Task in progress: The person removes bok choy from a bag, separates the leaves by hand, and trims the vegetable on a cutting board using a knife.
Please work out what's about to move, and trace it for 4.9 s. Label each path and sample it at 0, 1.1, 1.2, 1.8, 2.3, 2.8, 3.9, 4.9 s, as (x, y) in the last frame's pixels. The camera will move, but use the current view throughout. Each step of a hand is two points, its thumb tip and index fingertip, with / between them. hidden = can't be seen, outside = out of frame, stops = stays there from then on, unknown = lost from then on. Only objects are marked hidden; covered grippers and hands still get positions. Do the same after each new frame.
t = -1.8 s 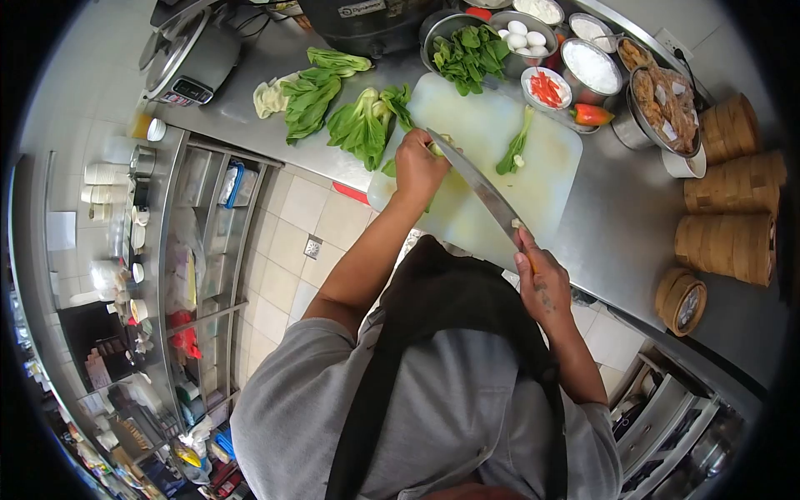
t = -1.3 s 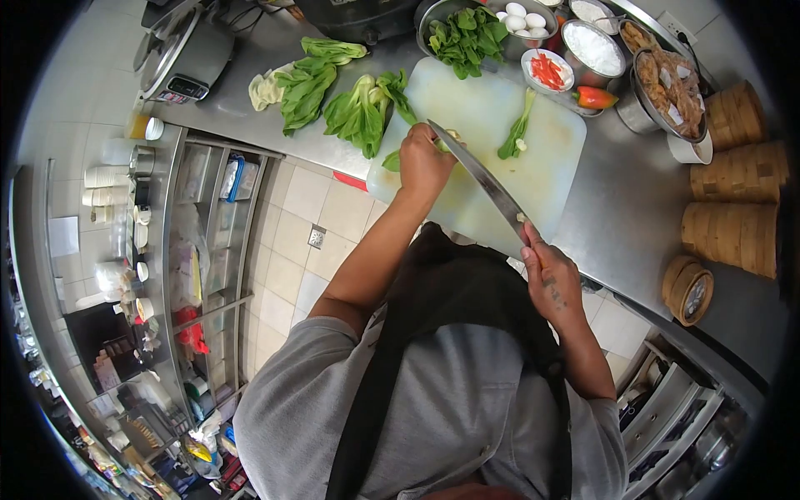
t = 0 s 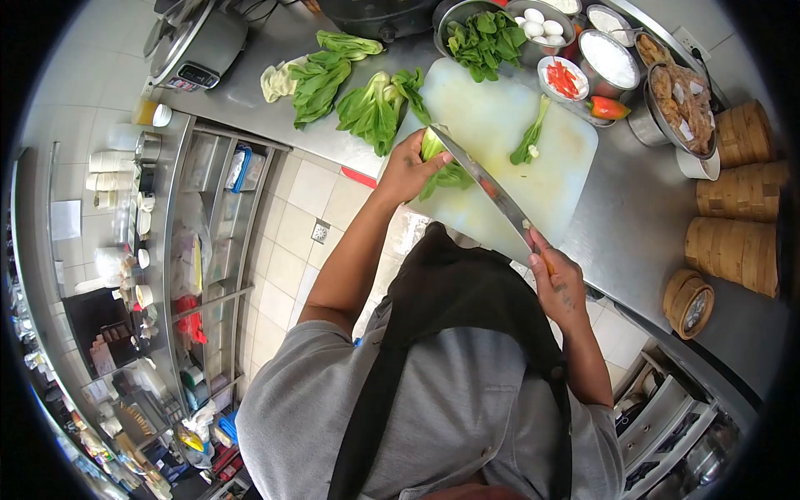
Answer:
large knife with orange handle: (499, 199) (539, 209) (531, 214) (524, 211) (491, 194) (541, 221) (525, 177) (525, 177)
small bok choy head: (439, 162) (433, 169) (435, 169) (435, 174) (434, 173) (430, 175) (528, 77) (470, 22)
left hand: (451, 156)/(447, 133) (438, 189)/(452, 164) (441, 190)/(454, 167) (440, 192)/(452, 170) (440, 193)/(451, 175) (431, 191)/(446, 166) (516, 64)/(504, 41) (430, 86)/(432, 78)
right hand: (537, 255)/(537, 231) (569, 248)/(577, 254) (565, 248)/(576, 254) (551, 238)/(565, 241) (498, 212)/(515, 214) (567, 244)/(579, 246) (524, 88)/(546, 66) (439, 47)/(443, 25)

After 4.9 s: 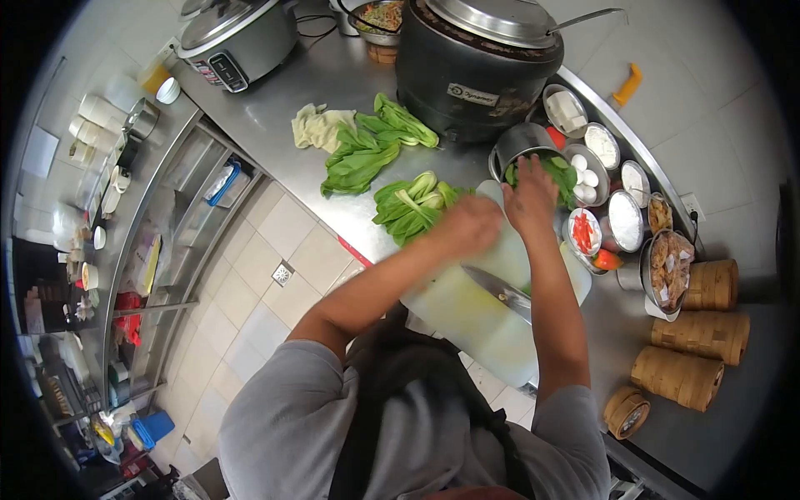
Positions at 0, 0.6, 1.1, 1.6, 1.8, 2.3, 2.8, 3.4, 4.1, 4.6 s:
large knife with orange handle: (515, 297) (520, 299) (525, 309) (535, 322) (541, 329) (541, 329) (541, 329) (541, 329) (541, 329) (523, 310)
large bok choy head: (358, 160) (348, 155) (444, 258) (505, 333) (539, 352) (547, 340) (522, 332) (505, 327) (495, 323) (462, 338)
left hand: (490, 225)/(494, 217) (369, 150)/(364, 132) (443, 217)/(448, 201) (525, 304)/(529, 286) (547, 313)/(560, 303) (554, 308)/(560, 298) (545, 324)/(536, 293) (511, 347)/(530, 322) (495, 306)/(499, 283) (480, 310)/(479, 290)
right hand: (510, 187)/(522, 167) (542, 336)/(551, 326) (534, 362)/(545, 349) (544, 332)/(565, 309) (557, 337)/(569, 307) (568, 338)/(577, 316) (553, 335)/(564, 305) (574, 328)/(575, 313) (558, 402)/(555, 404) (526, 340)/(536, 321)

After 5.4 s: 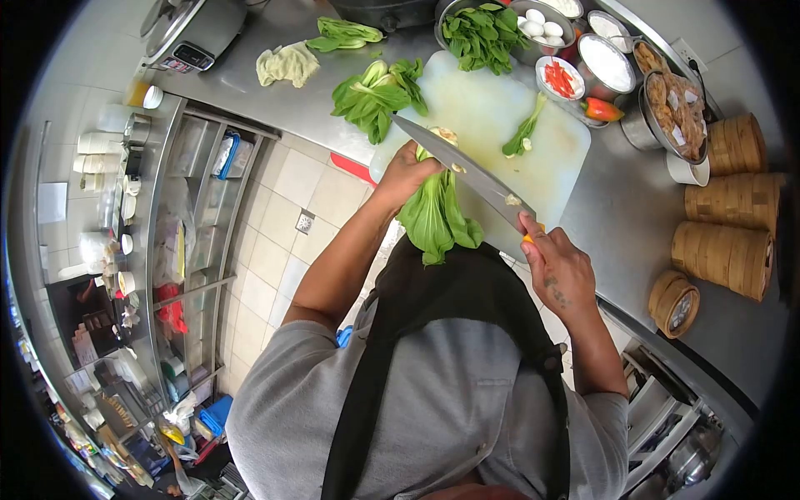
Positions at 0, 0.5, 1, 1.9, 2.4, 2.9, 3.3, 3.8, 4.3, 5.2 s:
large knife with orange handle: (485, 186) (482, 151) (544, 178) (516, 202) (505, 194) (470, 175) (467, 172) (477, 185) (562, 205) (517, 150)
large bok choy head: (438, 200) (447, 215) (409, 165) (417, 154) (416, 153) (417, 156) (417, 156) (425, 162) (426, 150) (470, 104)
left hand: (442, 161)/(441, 140) (459, 189)/(460, 166) (426, 163)/(435, 140) (428, 177)/(451, 152) (429, 176)/(451, 152) (433, 178)/(453, 161) (434, 176)/(450, 160) (433, 182)/(454, 158) (447, 156)/(445, 128) (408, 78)/(452, 51)
right hand: (527, 247)/(525, 217) (517, 209)/(517, 185) (545, 223)/(543, 225) (547, 226)/(559, 232) (526, 210)/(540, 213) (485, 185)/(500, 186) (477, 180)/(490, 181) (490, 196)/(500, 197) (586, 234)/(592, 228) (546, 85)/(541, 78)

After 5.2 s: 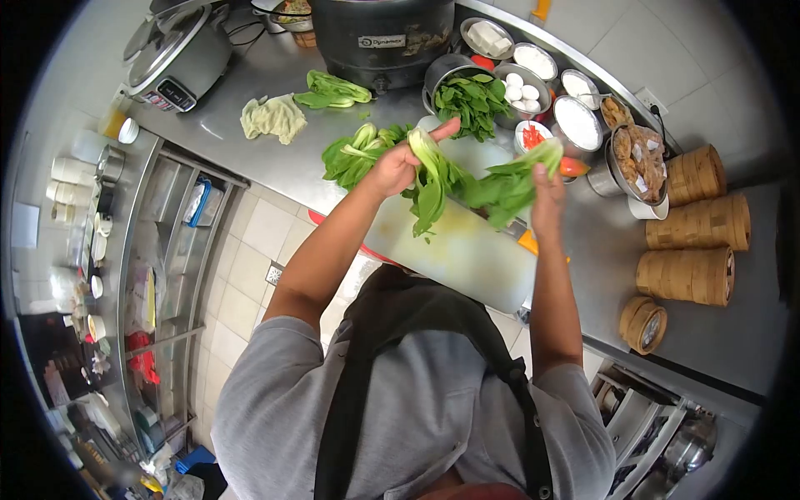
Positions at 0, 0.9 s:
large bok choy head: (469, 181) (511, 173)
left hand: (417, 158)/(453, 128) (495, 134)/(499, 103)
right hand: (536, 164)/(529, 154) (503, 172)/(520, 159)

